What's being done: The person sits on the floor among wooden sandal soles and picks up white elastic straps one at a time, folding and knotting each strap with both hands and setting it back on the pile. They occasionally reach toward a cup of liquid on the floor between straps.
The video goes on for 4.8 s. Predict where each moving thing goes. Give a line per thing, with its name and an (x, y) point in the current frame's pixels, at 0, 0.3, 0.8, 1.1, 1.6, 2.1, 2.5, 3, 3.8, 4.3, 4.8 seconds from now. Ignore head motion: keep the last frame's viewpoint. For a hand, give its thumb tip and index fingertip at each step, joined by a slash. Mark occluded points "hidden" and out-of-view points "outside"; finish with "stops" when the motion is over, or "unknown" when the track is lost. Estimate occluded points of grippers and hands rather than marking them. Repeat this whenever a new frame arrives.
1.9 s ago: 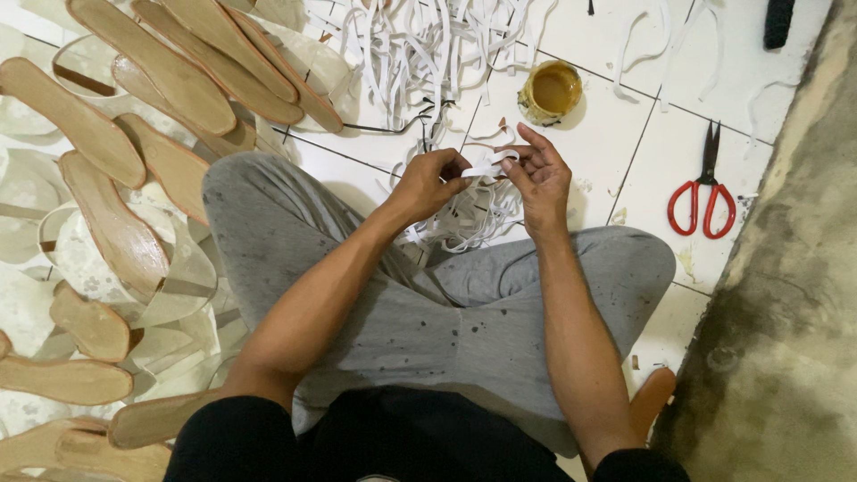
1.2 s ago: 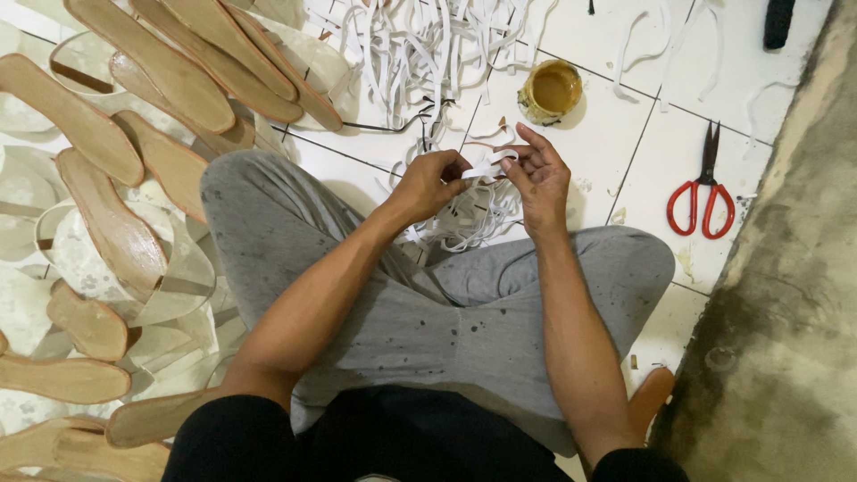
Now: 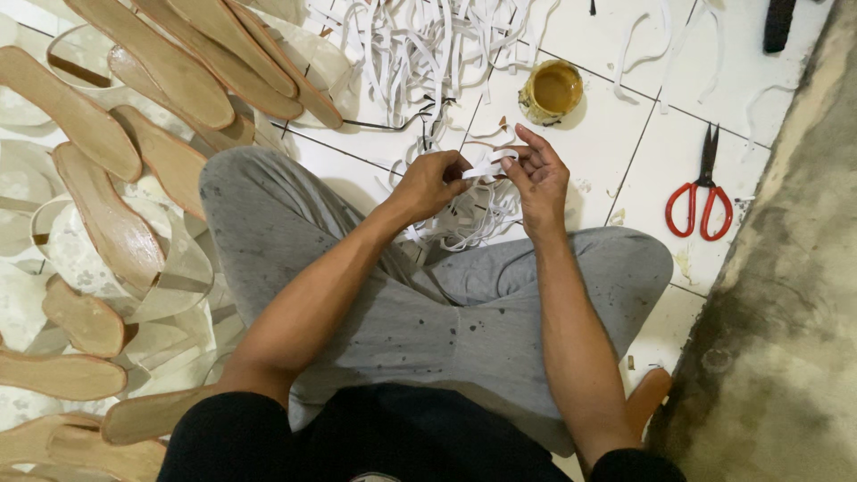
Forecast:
right hand: (503, 161)/(518, 127) (505, 162)/(519, 128) (505, 170)/(517, 137) (504, 170)/(516, 139) (503, 171)/(515, 139) stops

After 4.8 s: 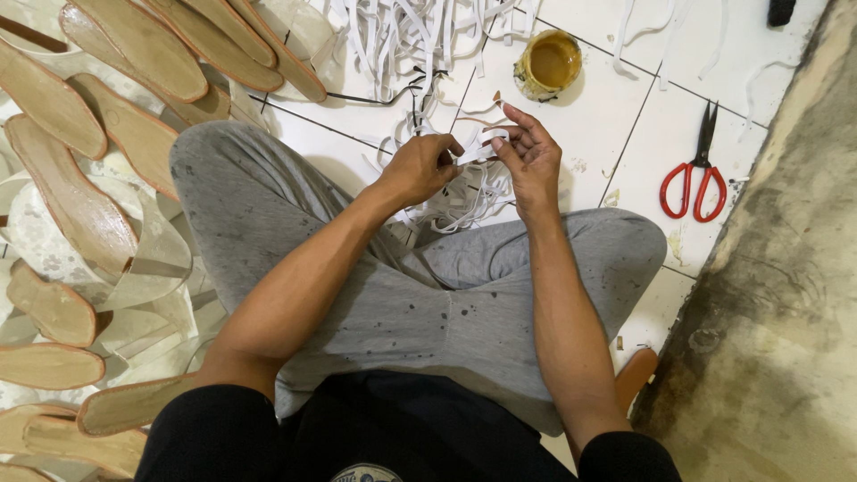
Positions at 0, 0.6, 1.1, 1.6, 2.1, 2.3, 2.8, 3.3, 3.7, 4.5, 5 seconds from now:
right hand: (493, 141)/(505, 108) (493, 140)/(505, 106) (493, 139)/(505, 105) (494, 138)/(506, 104) (489, 146)/(497, 116) (490, 149)/(497, 119) stops

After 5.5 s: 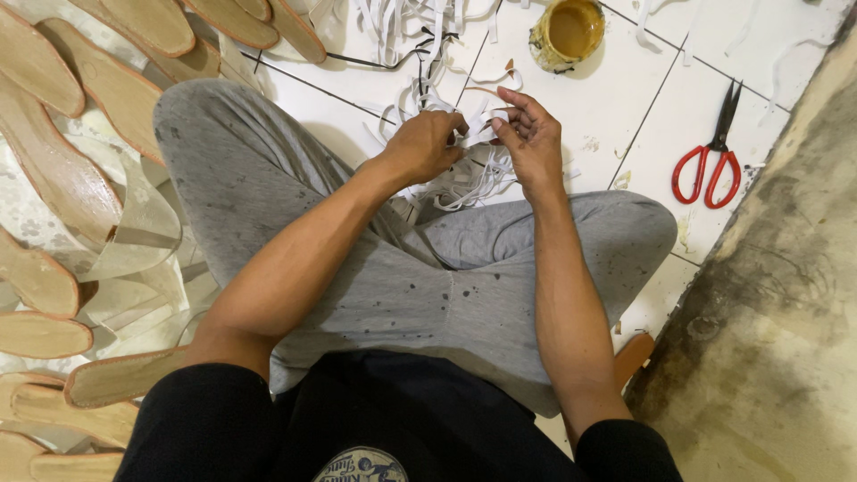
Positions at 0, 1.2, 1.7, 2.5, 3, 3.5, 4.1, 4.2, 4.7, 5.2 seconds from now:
white elastic strap: (478, 129) (483, 125) (490, 119) (482, 119) (481, 116) (480, 115) (482, 115) (479, 111) (484, 114) (477, 110)
left hand: (461, 153)/(462, 135) (459, 137)/(454, 125) (483, 144)/(475, 49) (478, 137)/(485, 103) (477, 129)/(479, 98) (477, 120)/(473, 98) (478, 131)/(480, 95) (480, 132)/(480, 98) (476, 115)/(490, 103) (477, 118)/(476, 100)
right hand: (492, 122)/(499, 90) (501, 117)/(511, 87) (493, 122)/(502, 86) (484, 130)/(520, 69) (485, 121)/(527, 66) (495, 116)/(525, 69) (514, 99)/(534, 65) (499, 115)/(526, 71) (499, 115)/(519, 73) (480, 126)/(520, 69)

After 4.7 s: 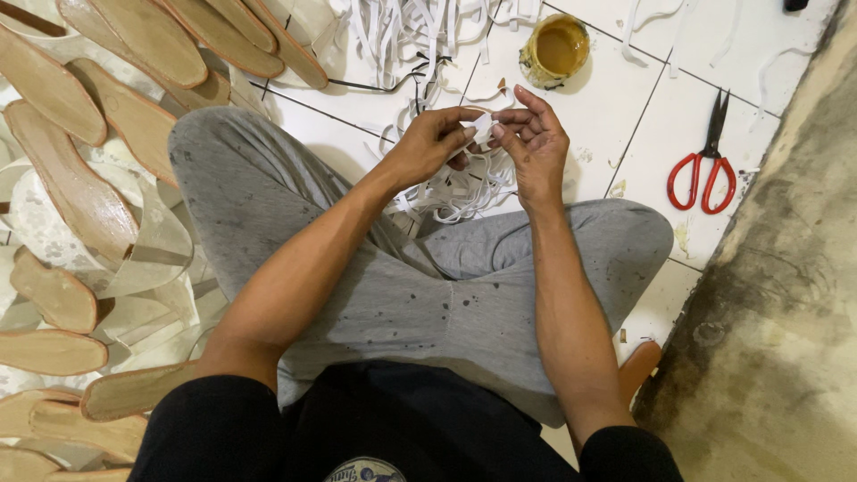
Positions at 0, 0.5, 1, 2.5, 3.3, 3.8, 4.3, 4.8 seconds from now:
white elastic strap: (482, 130) (475, 126) (479, 139) (466, 119) (470, 105) (468, 104) (455, 125) (452, 100)
left hand: (474, 131)/(488, 118) (475, 133)/(474, 116) (476, 160)/(475, 107) (465, 118)/(474, 103) (465, 108)/(476, 92) (466, 119)/(472, 91) (447, 132)/(455, 121) (450, 105)/(457, 99)
right hand: (496, 130)/(515, 89) (478, 141)/(516, 87) (507, 122)/(535, 81) (583, 101)/(562, 71) (523, 132)/(491, 96) (483, 121)/(539, 70) (463, 132)/(522, 75) (504, 112)/(514, 71)

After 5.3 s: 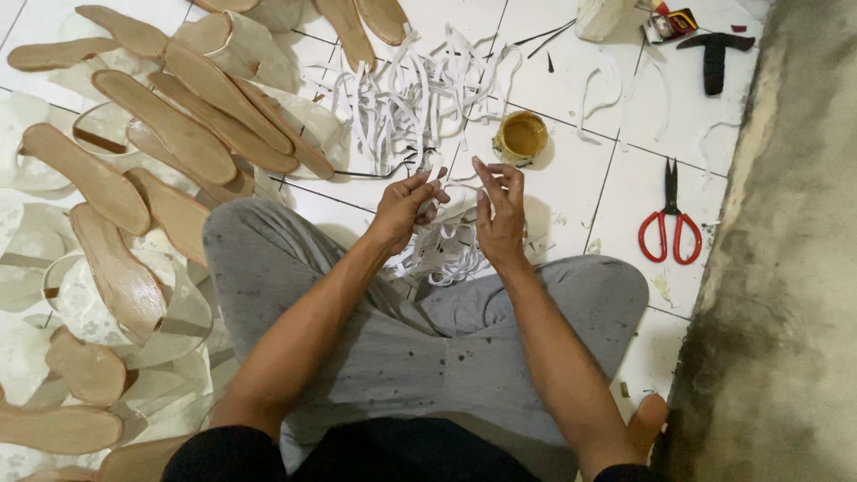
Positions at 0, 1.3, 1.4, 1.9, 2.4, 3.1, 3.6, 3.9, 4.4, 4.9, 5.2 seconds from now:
white elastic strap: (439, 179) (453, 185) (449, 179) (461, 199) (495, 195) (481, 197) (476, 198) (471, 207) (464, 210) (465, 218) (462, 224)
white elastic strap: hidden hidden hidden hidden (412, 144) (466, 200) (467, 201) (461, 207) (449, 199) (462, 195) (463, 201)
left hand: (435, 184)/(445, 173) (448, 192)/(422, 141) (444, 178)/(419, 137) (410, 160)/(368, 122) (416, 158)/(411, 137) (467, 205)/(479, 173) (465, 217)/(468, 189) (463, 216)/(469, 208) (452, 192)/(460, 197) (462, 211)/(468, 192) (463, 216)/(472, 197)
right hand: (483, 193)/(475, 160) (486, 205)/(460, 181) (467, 194)/(476, 154) (458, 196)/(486, 157) (484, 191)/(500, 144) (469, 198)/(493, 143) (478, 199)/(522, 152) (483, 195)/(512, 157) (490, 191)/(517, 153) (476, 198)/(504, 157) (471, 201)/(506, 155)

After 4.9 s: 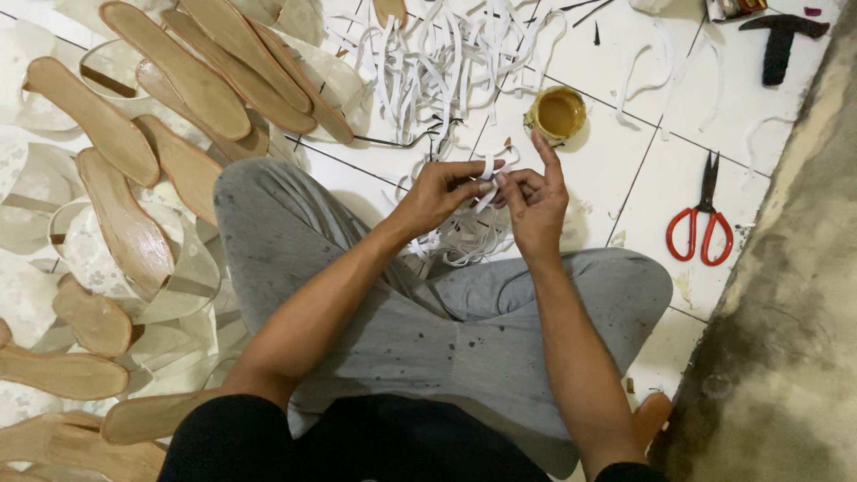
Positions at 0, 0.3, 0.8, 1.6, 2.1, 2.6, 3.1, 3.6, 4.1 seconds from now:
white elastic strap: (487, 195) (483, 201) (457, 202) (449, 202) hidden hidden hidden hidden hidden
white elastic strap: (487, 171) (487, 177) (457, 173) (459, 188) (489, 187) (506, 175) (504, 167) (511, 170) (515, 161)
left hand: (485, 188)/(493, 168) (486, 194)/(497, 174) (448, 142)/(450, 129) (443, 145)/(441, 122) (485, 200)/(494, 183) (504, 190)/(513, 163) (504, 187)/(511, 164) (511, 184)/(520, 164) (521, 166)/(531, 164)
right hand: (502, 175)/(537, 133) (496, 178)/(540, 131) (459, 201)/(482, 146) (458, 212)/(478, 164) (498, 180)/(536, 137) (519, 172)/(550, 129) (531, 161)/(556, 118) (523, 145)/(540, 106) unknown

